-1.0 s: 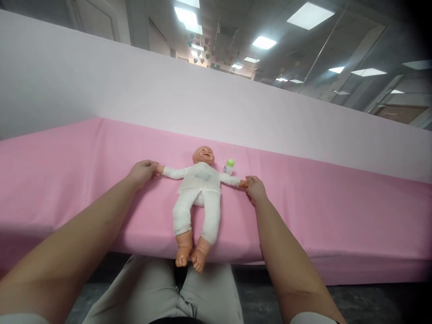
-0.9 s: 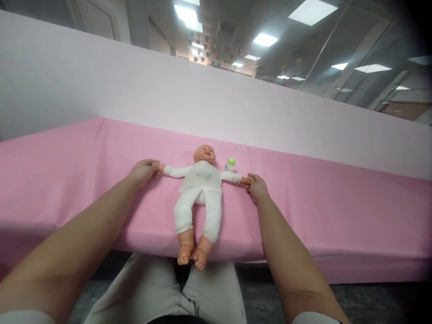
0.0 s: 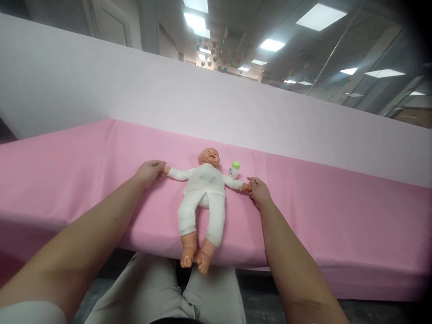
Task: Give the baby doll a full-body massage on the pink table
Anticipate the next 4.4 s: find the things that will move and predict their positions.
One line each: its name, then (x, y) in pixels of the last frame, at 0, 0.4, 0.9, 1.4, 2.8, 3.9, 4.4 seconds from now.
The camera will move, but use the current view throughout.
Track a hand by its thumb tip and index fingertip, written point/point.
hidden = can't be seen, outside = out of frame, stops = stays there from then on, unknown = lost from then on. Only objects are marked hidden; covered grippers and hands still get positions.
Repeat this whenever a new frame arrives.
left hand: (168, 165)/(166, 164) (168, 168)/(167, 164) (168, 164)/(166, 164) (169, 167)/(167, 164) (167, 166)/(166, 164) (196, 181)/(199, 176) (175, 162)/(171, 163)
right hand: (247, 178)/(247, 178) (245, 183)/(247, 180) (247, 176)/(248, 182) (243, 182)/(248, 183) (247, 179)/(247, 180) (218, 185)/(217, 178) (243, 175)/(246, 175)

